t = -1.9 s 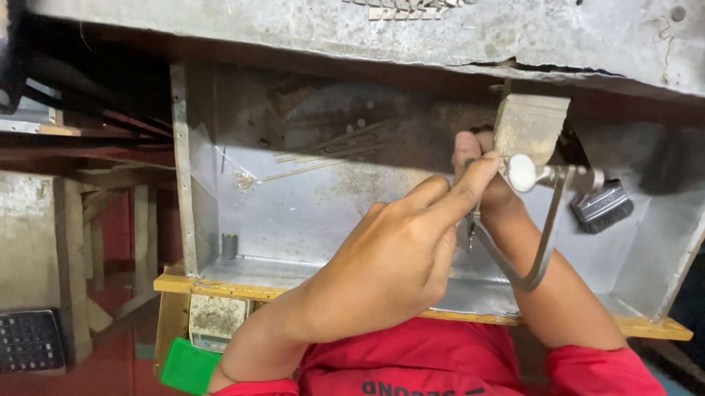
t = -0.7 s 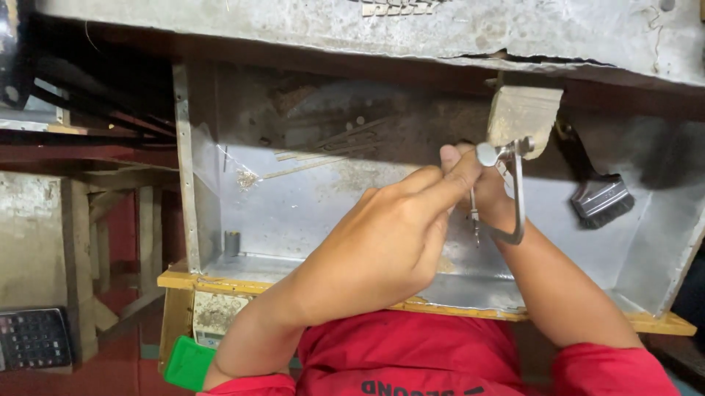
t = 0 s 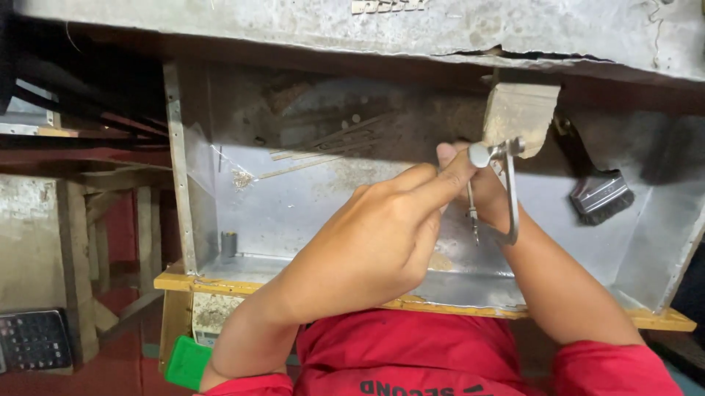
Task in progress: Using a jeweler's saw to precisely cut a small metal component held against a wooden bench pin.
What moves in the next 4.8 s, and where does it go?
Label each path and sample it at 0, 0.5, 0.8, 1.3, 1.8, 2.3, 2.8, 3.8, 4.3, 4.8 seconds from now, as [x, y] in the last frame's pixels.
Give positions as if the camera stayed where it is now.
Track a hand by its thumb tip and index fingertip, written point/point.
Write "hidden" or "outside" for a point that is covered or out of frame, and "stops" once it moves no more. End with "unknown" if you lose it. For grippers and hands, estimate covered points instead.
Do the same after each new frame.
jeweler's saw: [511, 192] [548, 203] [564, 198] [557, 204] [521, 199] [520, 206] [556, 219] [545, 217] [521, 198] [515, 198]
left hand: [432, 211]/[479, 158] [430, 211]/[482, 156] [418, 216]/[485, 147] [438, 214]/[486, 150] [437, 219]/[477, 158] [433, 220]/[477, 153] [429, 223]/[480, 151] [432, 219]/[479, 152] stops
right hand: [439, 149]/[462, 175] [450, 144]/[474, 170] [480, 146]/[481, 161] [446, 144]/[472, 172] [443, 146]/[465, 173] [441, 147]/[468, 175] [448, 134]/[470, 168] [457, 139]/[457, 156] [446, 139]/[474, 169] [444, 145]/[469, 172]

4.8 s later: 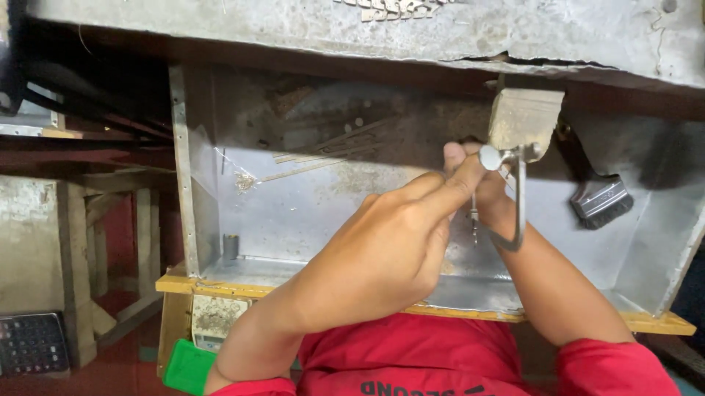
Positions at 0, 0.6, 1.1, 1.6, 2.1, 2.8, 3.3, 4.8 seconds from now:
jeweler's saw: [520, 200] [532, 195] [532, 206] [553, 220] [515, 192] [517, 189] [503, 187] [502, 176]
left hand: [443, 220]/[489, 156] [447, 219]/[491, 156] [444, 220]/[490, 159] [438, 225]/[494, 155] [441, 215]/[488, 155] [441, 219]/[494, 161] [445, 221]/[492, 163] [442, 225]/[503, 161]

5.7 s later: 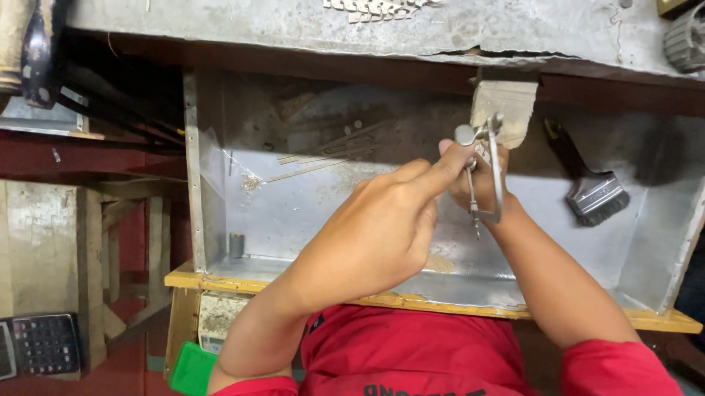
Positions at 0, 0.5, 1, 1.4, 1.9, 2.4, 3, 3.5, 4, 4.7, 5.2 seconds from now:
jeweler's saw: [496, 174] [525, 160] [497, 164] [494, 165] [505, 165] [496, 166] [501, 161] [561, 264] [637, 278] [651, 244] [642, 197]
red-handled pliers: hidden hidden hidden hidden hidden hidden hidden hidden [352, 156] [385, 149] [413, 144]
left hand: [423, 205]/[475, 149] [424, 205]/[476, 144] [424, 205]/[473, 144] [421, 205]/[472, 146] [424, 204]/[471, 144] [420, 205]/[473, 144] [417, 200]/[467, 146] [355, 230]/[378, 187] [370, 182]/[363, 185] [399, 107]/[397, 105] [446, 169]/[445, 163]
right hand: [452, 156]/[469, 166] [445, 135]/[469, 164] [442, 142]/[461, 170] [443, 149]/[460, 170] [447, 146]/[469, 175] [439, 152]/[454, 176] [440, 155]/[457, 177] [493, 160]/[483, 181] [563, 169]/[544, 201] [536, 158]/[522, 191] [473, 167]/[464, 165]

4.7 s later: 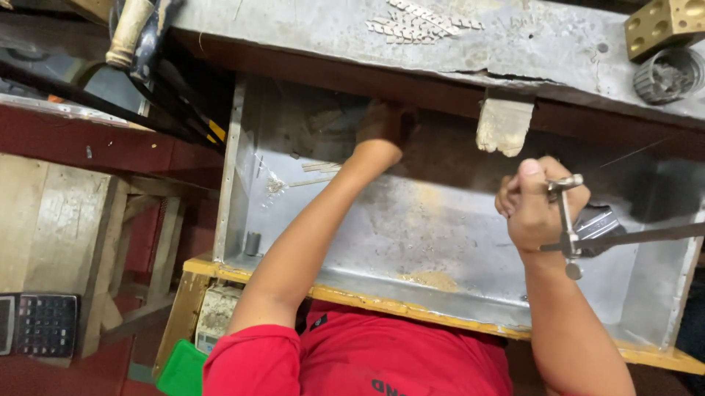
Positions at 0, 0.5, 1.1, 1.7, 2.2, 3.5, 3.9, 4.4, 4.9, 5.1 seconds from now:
jeweler's saw: [622, 238] [617, 202] [587, 211] [589, 235] [597, 250] [595, 249] [597, 243] [599, 250] [597, 257] [597, 256]
small notched metal strip: hidden hidden [458, 174] [459, 180] [482, 171] [472, 184] [476, 193] [489, 182] [493, 173] [492, 171]
red-handled pliers: [401, 154] [425, 150] [424, 140] [427, 144] [425, 152] [432, 154] [433, 154] [465, 177] [467, 185] [466, 184]
left hand: [414, 129]/[412, 128] [452, 172]/[452, 169] [456, 170]/[451, 158] [452, 160]/[448, 170] [435, 161]/[429, 119] [461, 170]/[462, 167] [460, 172]/[462, 165] [458, 193]/[464, 158] [455, 201]/[485, 171] [457, 205]/[484, 167]
right hand: [527, 163]/[516, 193] [475, 173]/[468, 172] [470, 181]/[461, 185] [460, 185]/[459, 189] [492, 180]/[488, 186] [484, 188]/[473, 191] [486, 188]/[474, 196] [503, 191]/[495, 199] [502, 186]/[499, 197] [501, 183]/[497, 196]

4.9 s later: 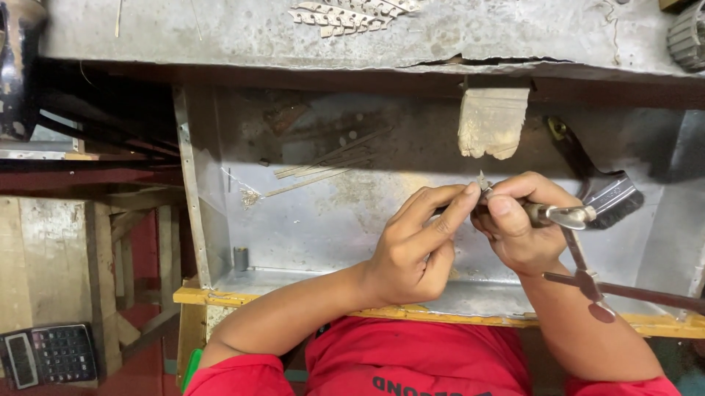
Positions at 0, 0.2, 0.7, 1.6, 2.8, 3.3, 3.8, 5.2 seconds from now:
jeweler's saw: [622, 290] [621, 289] [604, 216] [550, 224] [557, 250] [527, 240] [553, 271] [543, 267]
small notched metal strip: [484, 185] [483, 182] [462, 162] [455, 161] [453, 161] [451, 156] [450, 165] [449, 164]
red-handled pliers: [452, 207] [451, 206] [445, 192] [425, 184] [416, 187] [410, 186] hidden hidden
left hand: [441, 222]/[472, 195] [443, 227]/[469, 189] [429, 230]/[451, 166] [413, 221]/[451, 156] [411, 217]/[447, 155] [409, 217]/[448, 157] [397, 210]/[447, 158] [391, 211]/[446, 161]
right hand: [496, 200]/[494, 209] [495, 196]/[492, 208] [465, 195]/[471, 206] [434, 155]/[455, 175] [437, 152]/[459, 172] [432, 147]/[449, 170] [444, 164]/[452, 180] [433, 139]/[446, 164]

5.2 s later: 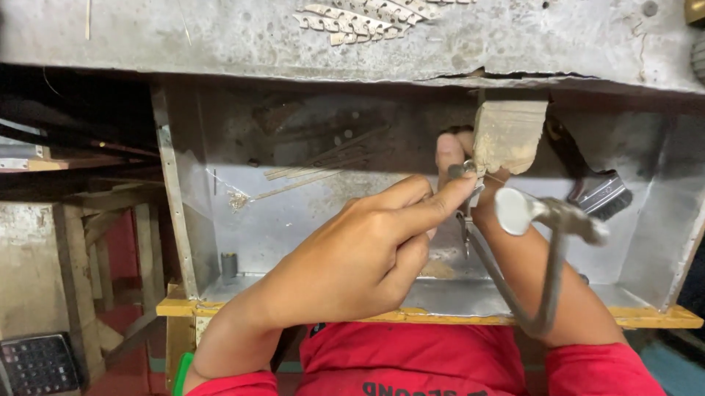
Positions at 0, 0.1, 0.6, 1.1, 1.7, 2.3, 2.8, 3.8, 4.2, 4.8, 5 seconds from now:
jeweler's saw: [552, 275] [529, 243] [529, 240] [564, 273] [545, 259] [538, 257] [513, 230] [505, 227] [506, 221] [530, 227] [540, 216]
small notched metal strip: [478, 187] [477, 188] [475, 191] [476, 187] [474, 186] [471, 188] [466, 194] [463, 199] [465, 199] [472, 192] [471, 185]
red-handled pliers: hidden hidden hidden hidden hidden hidden [395, 219] [394, 221] [394, 220] [449, 208] [455, 208]
left hand: [415, 235]/[475, 183] [417, 235]/[475, 183] [416, 237]/[475, 183] [413, 231]/[474, 180] [408, 224]/[473, 177] [406, 220]/[470, 180] [402, 216]/[472, 180] [400, 221]/[471, 185] [401, 222]/[470, 185] [413, 231]/[471, 182] [428, 241]/[463, 184]
right hand: [439, 143]/[451, 170] [437, 142]/[459, 176] [441, 147]/[459, 174] [442, 147]/[472, 171] [435, 149]/[444, 155] [438, 153]/[440, 152] [433, 150]/[444, 163] [435, 150]/[441, 154] [437, 151]/[442, 146] [441, 143]/[465, 178] [443, 144]/[462, 182]

